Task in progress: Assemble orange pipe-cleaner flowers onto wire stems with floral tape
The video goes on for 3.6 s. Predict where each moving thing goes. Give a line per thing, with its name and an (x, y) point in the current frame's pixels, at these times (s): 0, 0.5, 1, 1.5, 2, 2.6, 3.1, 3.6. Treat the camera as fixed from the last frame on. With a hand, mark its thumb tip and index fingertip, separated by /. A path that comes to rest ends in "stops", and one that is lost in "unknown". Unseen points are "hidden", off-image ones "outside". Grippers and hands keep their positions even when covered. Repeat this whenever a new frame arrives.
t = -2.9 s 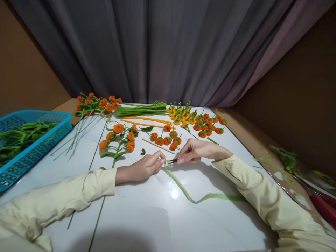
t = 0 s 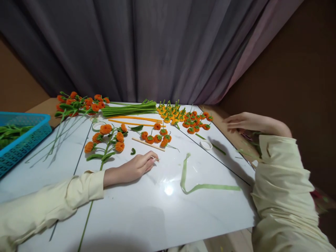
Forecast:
loose strip of green floral tape: (191, 190) (202, 172) hidden hidden hidden hidden hidden hidden
green bud on short wire: hidden hidden hidden hidden hidden (157, 164) (141, 166) (143, 169)
left hand: (156, 160)/(156, 164) (155, 160)/(156, 164) (154, 161)/(156, 164) (154, 169)/(157, 169) (151, 170)/(156, 173) (156, 162)/(152, 170) (156, 161)/(151, 169) (157, 164)/(151, 172)
right hand: (219, 132)/(214, 130) (219, 137)/(218, 140) (246, 116)/(245, 124) (161, 169)/(166, 177) (160, 171)/(162, 178) (167, 165)/(166, 171) (168, 164)/(163, 168) (167, 166)/(161, 163)

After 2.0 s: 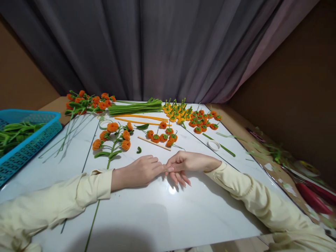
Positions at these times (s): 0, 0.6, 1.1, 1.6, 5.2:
green bud on short wire: hidden (162, 163) (147, 165) (148, 168) (169, 186)
left hand: (157, 169)/(162, 172) (162, 162)/(158, 170) (163, 161)/(158, 169) (164, 164)/(158, 172) (102, 125)/(99, 127)
right hand: (167, 171)/(169, 178) (174, 165)/(172, 171) (174, 164)/(170, 168) (173, 167)/(167, 163) (104, 125)/(109, 123)

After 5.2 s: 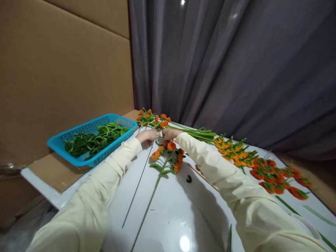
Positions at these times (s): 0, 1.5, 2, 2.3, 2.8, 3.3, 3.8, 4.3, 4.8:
roll of green floral tape: (160, 140) (253, 228) (241, 239) (240, 236) (242, 241) (242, 238) (240, 240) (234, 236) (223, 208)
long dark wire stem: (139, 183) (198, 227) (192, 237) (195, 240) (203, 249) (201, 249) (201, 250) outside (188, 242)
left hand: (159, 141)/(156, 142) (236, 206)/(224, 209) (229, 213)/(220, 218) (235, 224)/(224, 226) (241, 233)/(231, 241) (247, 239)/(230, 236) (244, 236)/(225, 237) (237, 232)/(227, 250) (229, 215)/(222, 229)
right hand: (161, 141)/(164, 141) (284, 239)/(262, 226) (262, 241)/(246, 229) (258, 226)/(242, 212) (254, 210)/(253, 215) (255, 214)/(249, 214) (250, 216)/(250, 218) (244, 214)/(240, 214) outside

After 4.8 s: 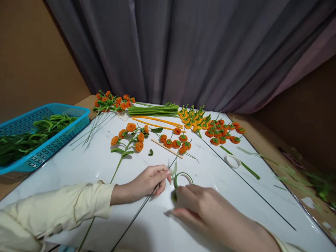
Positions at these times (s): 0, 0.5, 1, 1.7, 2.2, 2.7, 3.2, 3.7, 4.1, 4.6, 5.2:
green bud on short wire: (175, 196) (174, 181) (175, 178) (181, 179) (200, 182) (182, 154) (183, 148) (188, 148) (188, 148) (185, 145) (185, 145)
roll of green floral tape: (183, 183) (183, 183) (183, 183) (183, 183) (183, 183) (183, 172) stops
long dark wire stem: (146, 201) (143, 199) (143, 194) (138, 199) (142, 200) (153, 196) (153, 195) (154, 196) (154, 197) (152, 195) (151, 196)
left hand: (172, 171)/(170, 182) (167, 160)/(167, 172) (171, 151)/(170, 160) (169, 153)/(167, 162) (171, 159)/(170, 169) (175, 167)/(173, 178) (177, 164)/(170, 177) (177, 167)/(172, 179) (178, 166)/(174, 177) (176, 165)/(170, 175) (178, 164)/(171, 174)
right hand: (176, 205)/(185, 204) (187, 207)/(180, 206) (192, 198)/(183, 194) (194, 193)/(189, 196) (209, 176)/(199, 181) (183, 152)/(185, 156) (183, 149)/(183, 153) (184, 153)/(186, 156) (182, 154)/(186, 159) (182, 148)/(179, 150) (183, 152)/(179, 148)

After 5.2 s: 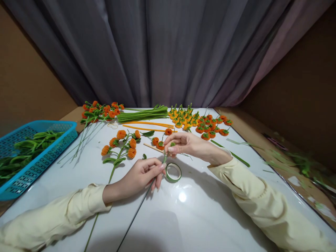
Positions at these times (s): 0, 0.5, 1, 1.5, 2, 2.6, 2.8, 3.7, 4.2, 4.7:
green bud on short wire: (172, 145) (170, 143) (168, 141) (166, 139) (168, 139) (164, 137) (164, 136) (168, 138) (170, 132) (170, 133)
roll of green floral tape: (173, 172) (173, 172) (174, 173) (172, 169) (172, 169) (172, 172) (170, 172) (161, 185) (165, 167) (164, 177)
left hand: (166, 164)/(162, 175) (166, 162)/(161, 174) (163, 160)/(161, 170) (163, 159)/(162, 169) (162, 158)/(164, 167) (161, 156)/(163, 165) (161, 157)/(163, 164) (163, 164)/(153, 172) (164, 155)/(164, 167) (164, 162)/(156, 173)
right hand: (169, 152)/(166, 149) (162, 157)/(164, 156) (160, 156)/(164, 155) (161, 146)/(163, 151) (162, 145)/(165, 151) (160, 153)/(163, 152) (160, 153)/(162, 151) (161, 157)/(157, 156) (162, 152)/(159, 153) (161, 156)/(160, 157)

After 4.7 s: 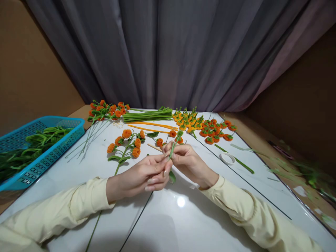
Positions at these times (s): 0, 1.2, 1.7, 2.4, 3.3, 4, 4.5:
green bud on short wire: (179, 135) (173, 136) (180, 133) (180, 131) (183, 132) (185, 134) (187, 142)
roll of green floral tape: (172, 176) (173, 171) (172, 173) (177, 173) (178, 176) (173, 179) (175, 196)
long dark wire stem: (150, 197) (149, 192) (150, 192) (154, 192) (156, 194) (161, 196) (161, 200)
left hand: (172, 162)/(164, 172) (174, 139)/(159, 147) (179, 141)/(165, 149) (185, 140)/(168, 149) (185, 140)/(168, 150) (191, 146)/(175, 156) (200, 154)/(181, 167)
right hand: (170, 156)/(167, 157) (169, 151)/(167, 152) (169, 150)/(165, 149) (171, 150)/(168, 153) (171, 152)/(170, 157) (175, 159)/(170, 164) (173, 171)/(169, 175)

